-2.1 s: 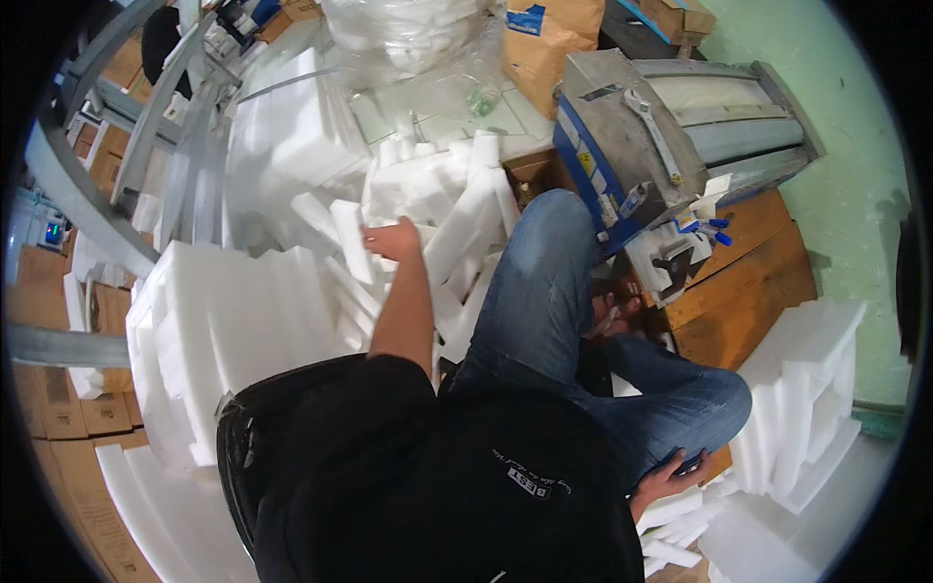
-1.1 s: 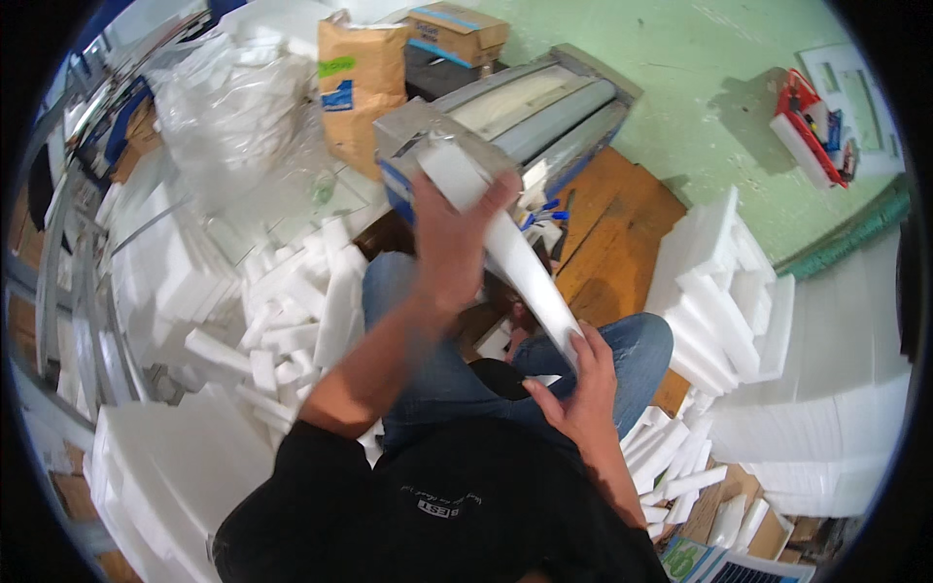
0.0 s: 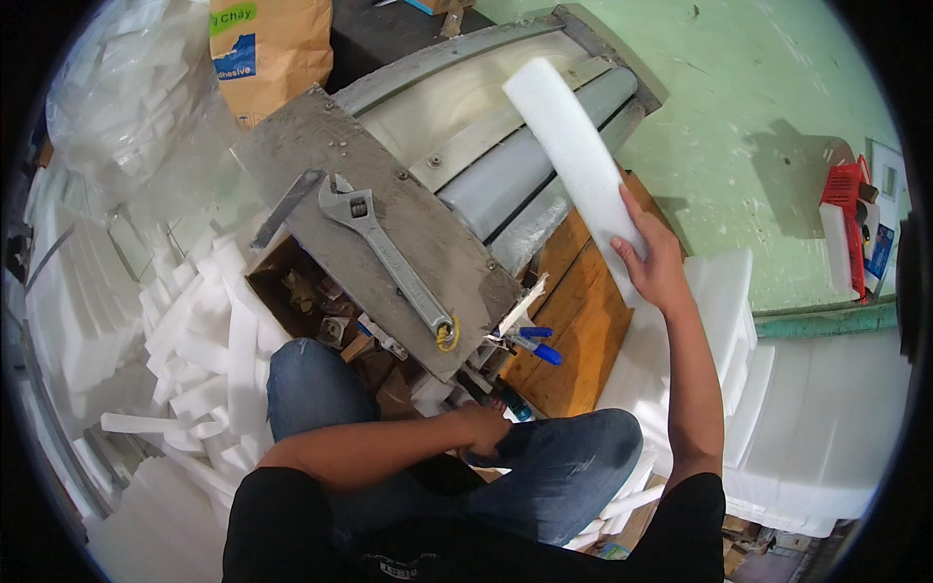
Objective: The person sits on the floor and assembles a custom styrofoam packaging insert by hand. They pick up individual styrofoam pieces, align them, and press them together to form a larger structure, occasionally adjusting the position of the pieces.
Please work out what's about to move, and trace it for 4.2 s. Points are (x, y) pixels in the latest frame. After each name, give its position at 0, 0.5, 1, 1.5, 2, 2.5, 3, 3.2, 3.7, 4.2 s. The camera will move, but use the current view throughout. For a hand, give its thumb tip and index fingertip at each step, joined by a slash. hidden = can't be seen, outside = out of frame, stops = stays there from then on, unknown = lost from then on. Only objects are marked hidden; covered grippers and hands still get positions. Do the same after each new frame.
long white foam strip: (580, 168) (533, 84) (566, 41) (645, 175) (573, 139) (705, 76) (642, 33) (677, 69) (643, 77) (726, 283)
left hand: (488, 454)/(503, 416) (489, 457)/(501, 435) (483, 458)/(486, 436) (485, 447)/(500, 411) (480, 443)/(495, 411) (482, 437)/(483, 422) (482, 443)/(491, 417) (482, 439)/(487, 418) (495, 442)/(507, 420) (618, 342)/(634, 341)
right hand: (617, 240)/(625, 186) (559, 126)/(558, 74) (575, 20)/(593, 2) (667, 239)/(681, 195) (612, 195)/(610, 141) (658, 109)/(678, 102) (584, 63)/(617, 60) (618, 105)/(648, 97) (630, 66)/(613, 68) (743, 297)/(729, 253)

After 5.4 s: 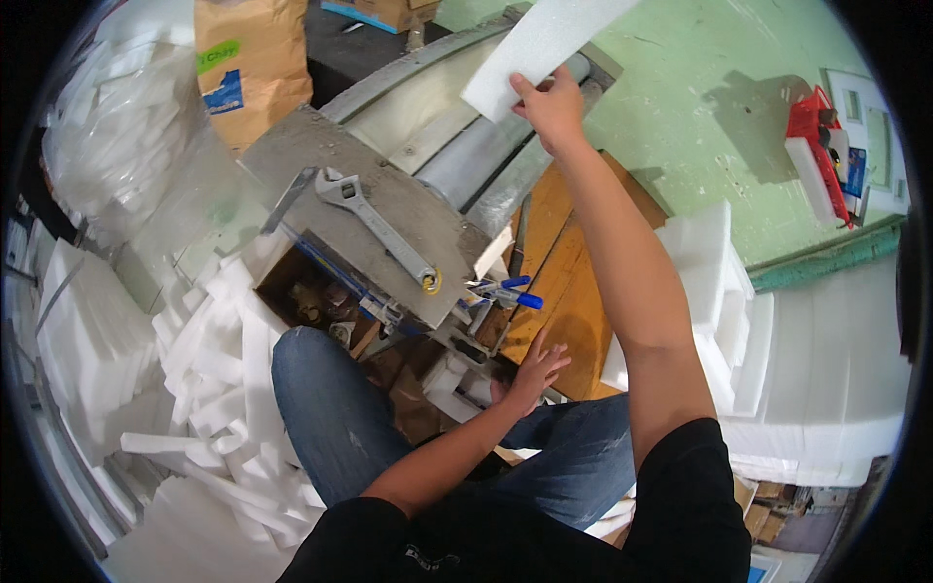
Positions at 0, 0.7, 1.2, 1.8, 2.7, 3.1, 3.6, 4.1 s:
long white foam strip: (551, 36) (573, 52) (818, 211) (786, 377) (716, 367) (714, 359) (709, 366) (705, 372)
left hand: (554, 346)/(542, 331) (580, 367)/(573, 341) (671, 360)/(677, 303) (677, 321)/(673, 283) (707, 279)/(696, 265) (709, 276)/(695, 271) (726, 308)/(714, 280) (721, 307)/(710, 287)
right hand: (517, 77)/(534, 71) (535, 52)/(532, 55) (827, 217)/(797, 206) (772, 413)/(783, 394) (728, 425)/(740, 395) (731, 417)/(741, 388) (734, 406)/(740, 379) (731, 404)/(738, 377)

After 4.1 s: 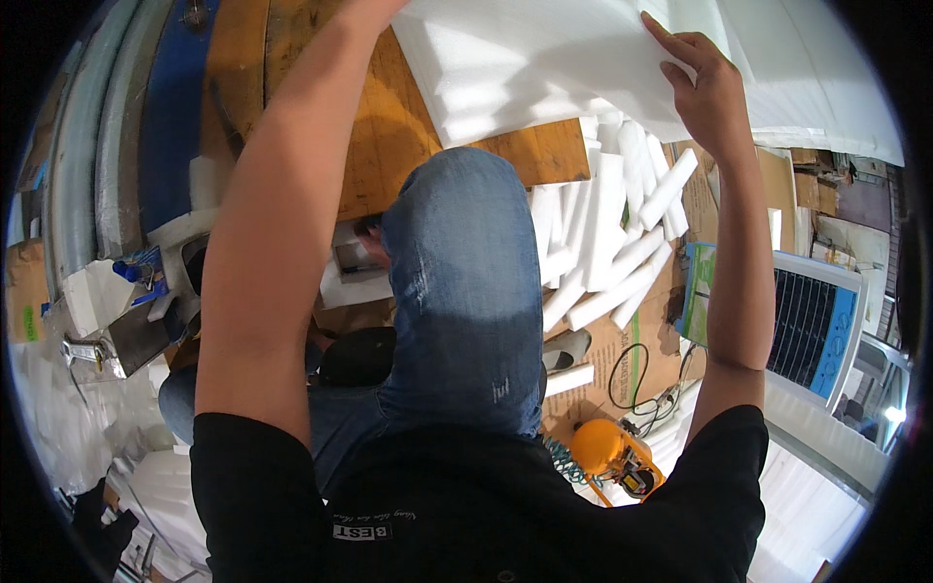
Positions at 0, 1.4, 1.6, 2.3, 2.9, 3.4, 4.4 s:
long white foam strip: (576, 36) outside outside outside outside outside (593, 48)
left hand: outside (618, 52)/(667, 52) (588, 31)/(630, 45) (594, 4)/(634, 22) (604, 11)/(633, 22) (609, 15)/(630, 22) (617, 30)/(632, 23)
right hand: (670, 65)/(645, 16) (653, 96)/(673, 44) (631, 87)/(658, 35) (624, 76)/(651, 28) (635, 81)/(666, 34) (634, 81)/(667, 34) (632, 77)/(668, 25)

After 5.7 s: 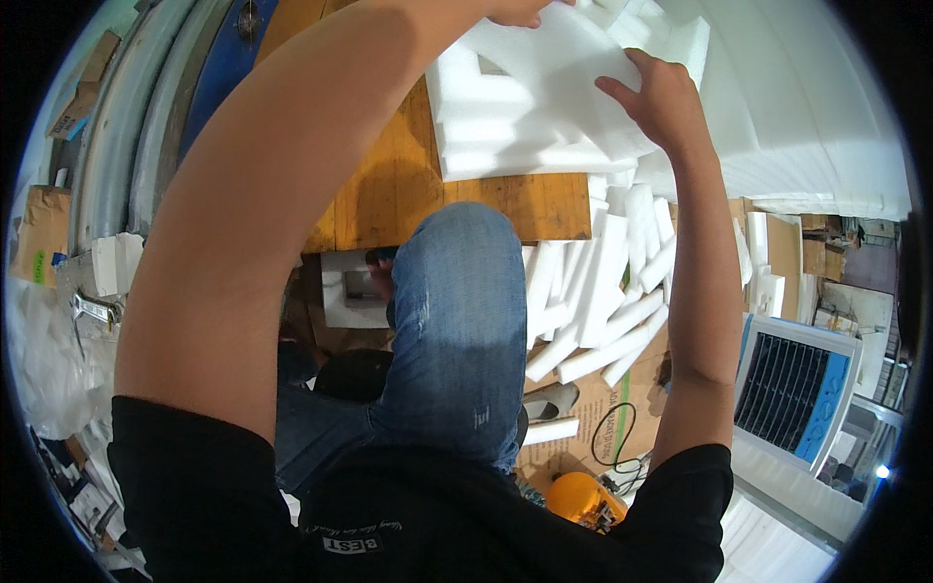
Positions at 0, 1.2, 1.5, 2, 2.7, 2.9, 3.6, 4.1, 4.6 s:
long white foam strip: (561, 66) (550, 35) (549, 35) (552, 40) (544, 30) (536, 28) (553, 38) (553, 46) (552, 49)
left hand: (533, 23)/(558, 8) outside outside outside outside outside outside outside outside
right hand: (604, 85)/(629, 62) (578, 2)/(593, 5) (580, 3)/(598, 10) (579, 7)/(597, 7) (581, 7)/(592, 11) (579, 4)/(592, 7) (580, 7)/(594, 10) (570, 11)/(577, 17) (601, 20)/(611, 36)

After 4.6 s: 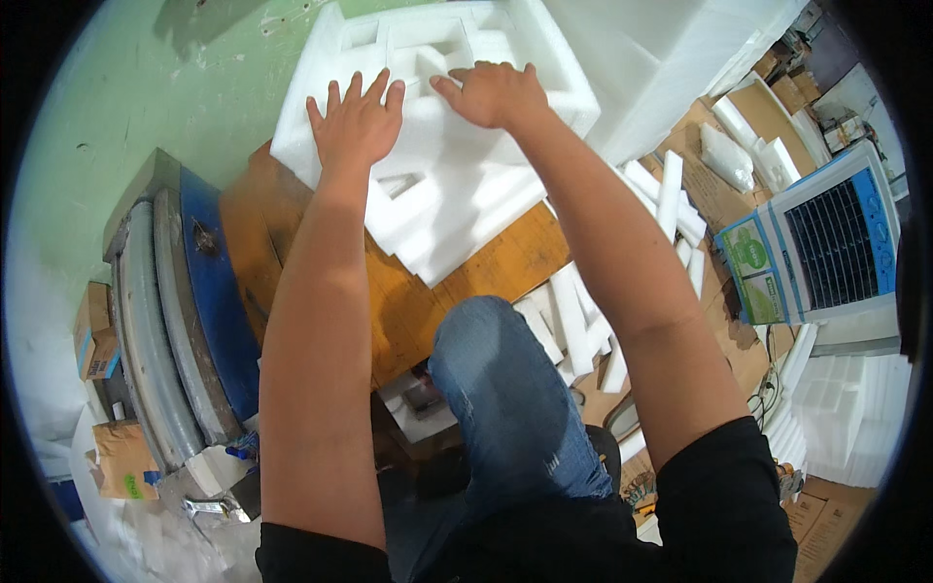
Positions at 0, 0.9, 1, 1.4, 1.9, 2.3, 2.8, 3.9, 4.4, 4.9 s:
long white foam strip: (426, 134) (437, 123) (445, 127) (458, 130) (457, 124) (456, 121) (474, 135) (453, 125) (461, 118) (461, 116)
left hand: (394, 88)/(379, 72) (402, 86)/(387, 71) (404, 85)/(388, 69) (411, 78)/(388, 68) (423, 80)/(398, 73) (420, 77)/(394, 71) (406, 74)/(382, 67) (428, 78)/(402, 73) stops
right hand: (438, 82)/(463, 81) (448, 84)/(462, 81) (449, 84)/(465, 79) (452, 79)/(472, 68) (457, 76)/(471, 70) (459, 75)/(470, 65) (454, 66)/(477, 63) unknown

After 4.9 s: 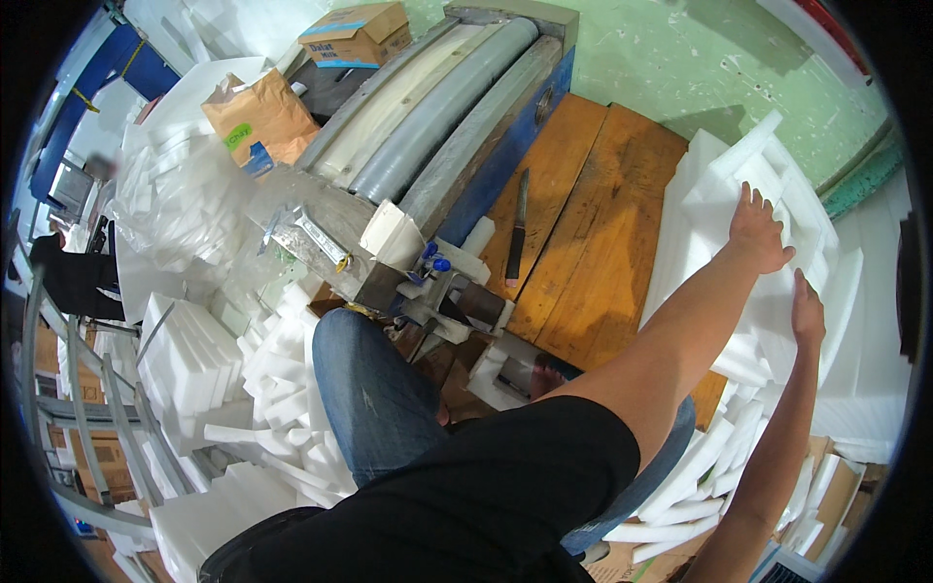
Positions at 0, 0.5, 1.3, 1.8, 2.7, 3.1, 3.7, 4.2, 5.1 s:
long white foam strip: (770, 287) (769, 286) (769, 285) (770, 286) (768, 285) (759, 273) (756, 281) (758, 278) (726, 250)
white foam packaging insert with compartments: (792, 223) (792, 223) (792, 223) (792, 223) (792, 223) (792, 223) (792, 223) (792, 245) (759, 215)
left hand: (789, 251)/(774, 225) (788, 252)/(772, 227) (787, 250)/(771, 226) (788, 251)/(771, 229) (787, 251)/(770, 228) (783, 245)/(770, 212) (776, 241)/(764, 213) (779, 238)/(764, 211) (805, 301)/(799, 286)
right hand: (799, 272)/(801, 277) (799, 272)/(800, 277) (799, 272)/(801, 277) (799, 272)/(802, 277) (799, 271)/(801, 278) (790, 270)/(793, 272) (790, 270)/(784, 289) (803, 374)/(825, 372) (766, 350)/(806, 336)

